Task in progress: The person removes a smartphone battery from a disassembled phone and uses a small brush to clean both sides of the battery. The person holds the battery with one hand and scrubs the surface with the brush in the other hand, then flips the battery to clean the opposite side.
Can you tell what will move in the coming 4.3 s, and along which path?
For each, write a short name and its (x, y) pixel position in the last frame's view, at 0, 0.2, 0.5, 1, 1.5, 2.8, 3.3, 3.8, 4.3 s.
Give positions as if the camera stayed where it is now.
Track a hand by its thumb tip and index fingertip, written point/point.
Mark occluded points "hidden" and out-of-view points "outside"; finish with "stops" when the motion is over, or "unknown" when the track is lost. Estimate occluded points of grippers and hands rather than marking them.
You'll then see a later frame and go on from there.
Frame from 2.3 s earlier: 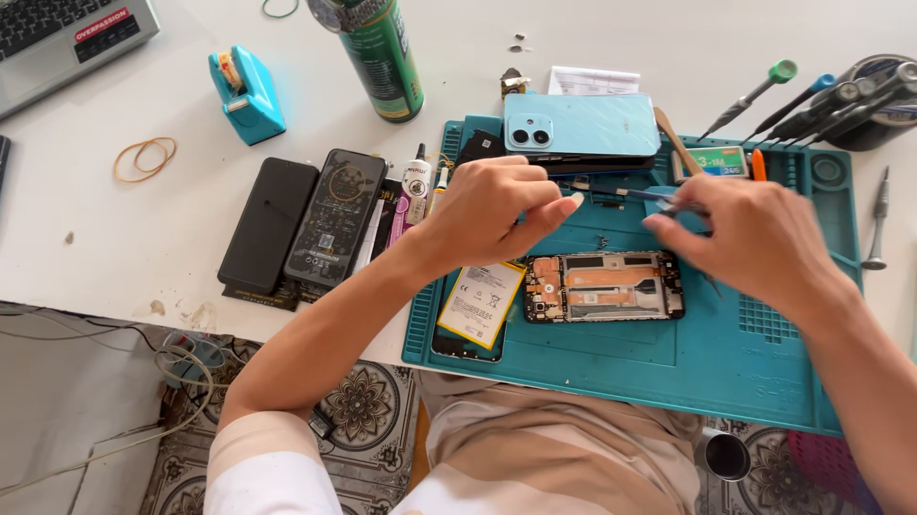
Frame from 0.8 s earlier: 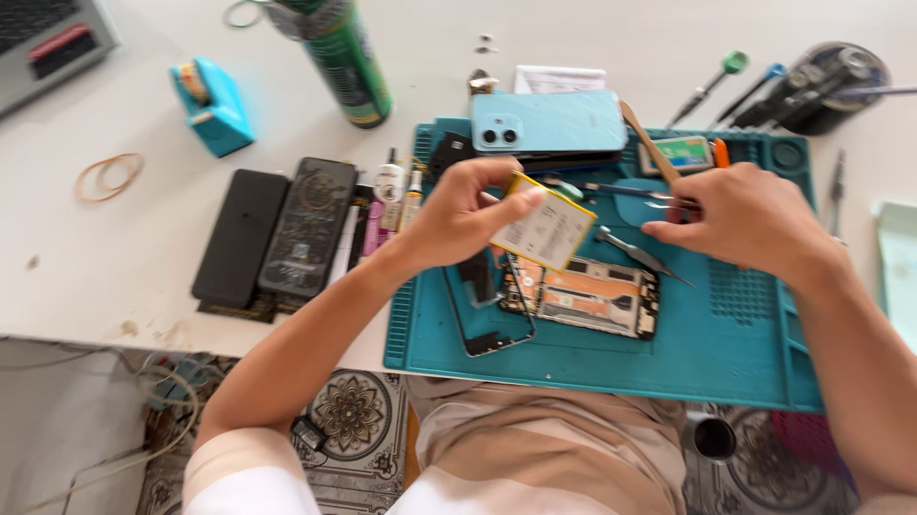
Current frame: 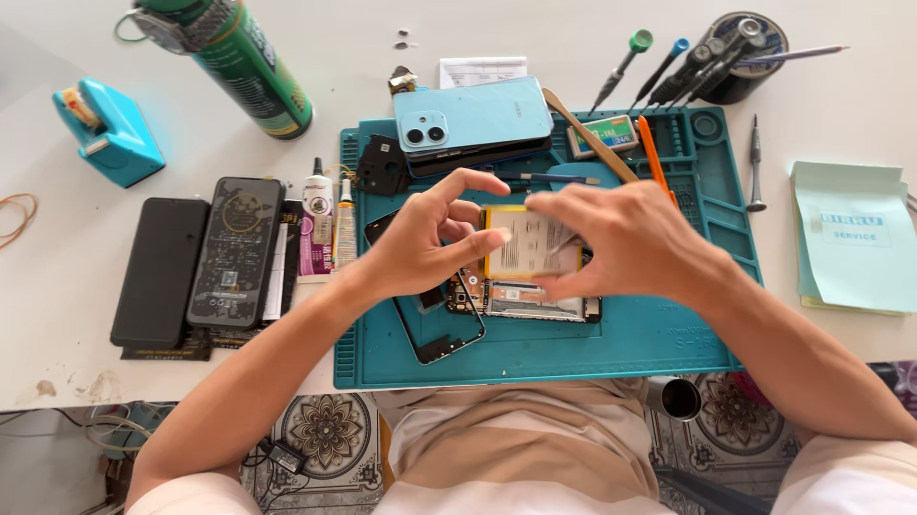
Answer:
white phone battery with yellow edges: (532, 242) (553, 219) (555, 230) (550, 272) (540, 270) (537, 313) (511, 243) (514, 243) (462, 174)
thin blue-handled brush tool: (559, 179) (559, 179) (559, 179) (559, 179) (559, 179) (559, 179) (559, 179) (559, 179) (577, 167)
metal tweezers: (572, 239) (598, 212) (599, 224) (581, 257) (561, 258) (564, 270) (611, 154) (587, 167) (562, 173)
left hand: (501, 238)/(503, 196) (494, 238)/(498, 170) (507, 273)/(501, 183) (489, 326)/(483, 242) (489, 316)/(480, 241) (485, 320)/(504, 313) (459, 244)/(473, 240) (464, 248)/(474, 244) (431, 169)/(428, 156)
right hand: (540, 282)/(533, 198) (560, 261)/(554, 169) (569, 269)/(547, 175) (566, 309)/(543, 234) (552, 308)/(537, 233) (559, 332)/(558, 292) (578, 150)/(588, 153) (570, 184)/(577, 158) (589, 186)/(593, 178)

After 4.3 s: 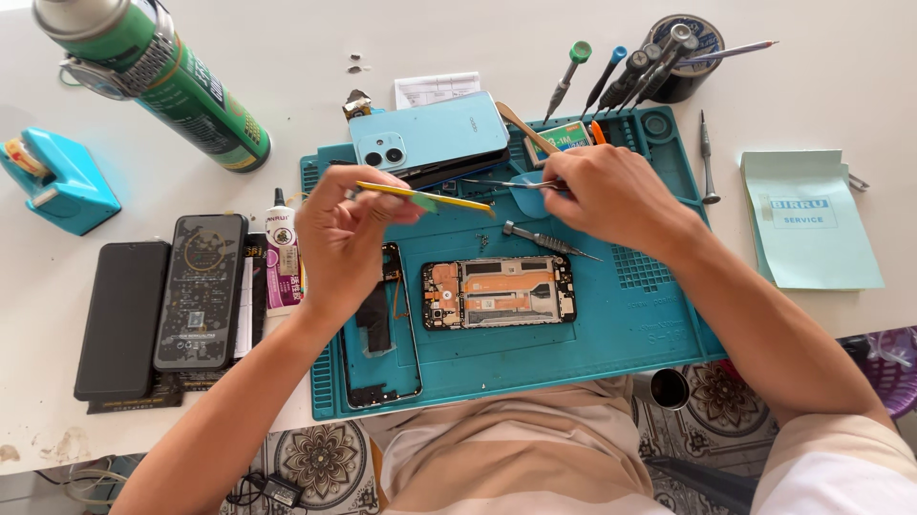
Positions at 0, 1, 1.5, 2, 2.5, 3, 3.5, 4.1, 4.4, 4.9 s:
white phone battery with yellow edges: (426, 197) (426, 242) stops
thin blue-handled brush tool: (534, 175) (573, 149) (535, 224) (558, 195) (503, 225) (501, 223) (504, 221) (499, 229) (499, 228) (496, 243)
metal tweezers: (527, 185) (575, 189) (599, 191) stops
left hand: (396, 194)/(392, 182) (406, 199)/(453, 179) (401, 181)/(463, 190) (405, 233)/(461, 177) (410, 191)/(462, 191) (415, 193)/(460, 192) (414, 192)/(459, 193) (414, 190)/(460, 192) (414, 192)/(456, 194) (418, 194)/(463, 202)
right hand: (555, 194)/(558, 187) (569, 150)/(582, 137) (503, 238)/(488, 229) (521, 206)/(501, 196) (490, 238)/(475, 234) (486, 238)/(479, 236) (486, 238)/(478, 235) (486, 245)/(476, 242) (493, 245)/(478, 235) (492, 256)/(479, 245)

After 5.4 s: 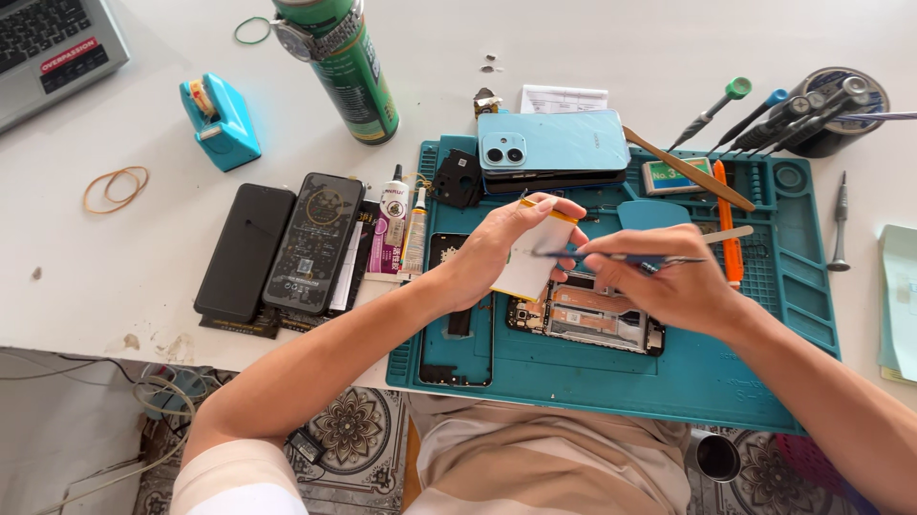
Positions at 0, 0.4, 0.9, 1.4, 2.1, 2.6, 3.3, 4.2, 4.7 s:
left hand: (543, 199)/(579, 218) (552, 208)/(580, 218) (552, 206)/(582, 218) (547, 200)/(583, 221) (525, 252)/(584, 218) (515, 257)/(582, 218) stops

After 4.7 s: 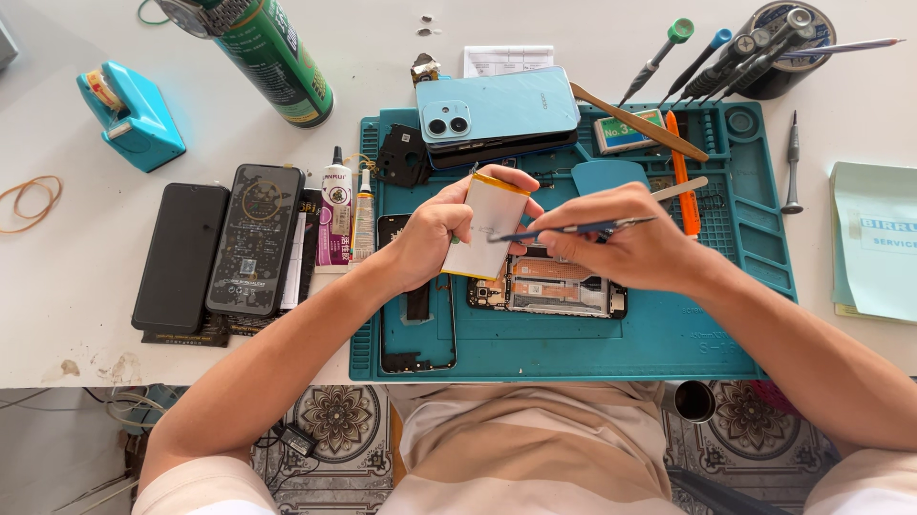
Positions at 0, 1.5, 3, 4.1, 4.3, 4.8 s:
thin blue-handled brush tool: (570, 229) (577, 221) (566, 233) (571, 250) (576, 244) (568, 250)
right hand: (548, 244)/(535, 229) (548, 238)/(534, 223) (546, 245)/(533, 230) (544, 255)/(540, 250) (545, 253)/(543, 249) (541, 255)/(534, 248)

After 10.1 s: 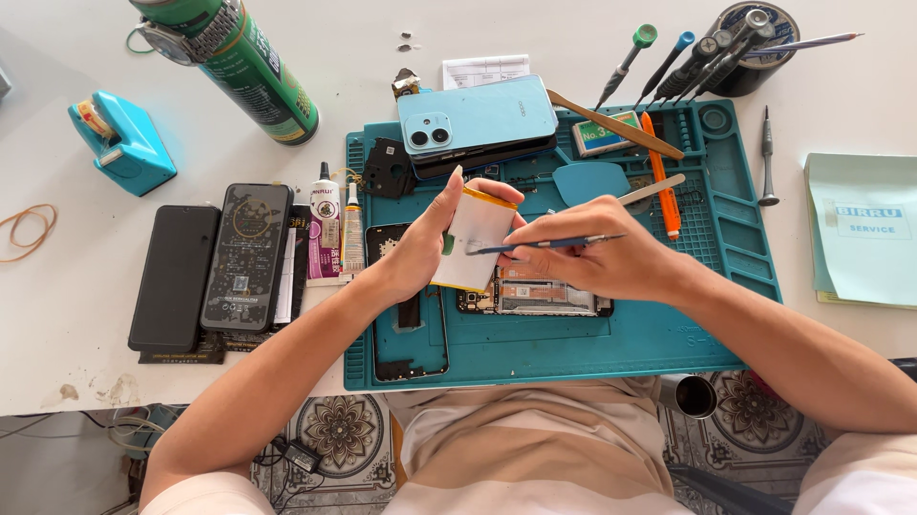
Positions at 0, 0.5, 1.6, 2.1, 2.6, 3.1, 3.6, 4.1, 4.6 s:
thin blue-handled brush tool: (546, 245) (545, 243) (544, 247) (558, 224) (548, 240) (554, 232) stops
right hand: (526, 261)/(509, 244) (525, 262)/(508, 243) (523, 260)/(509, 244) (533, 243)/(520, 230) (533, 256)/(516, 239) stops

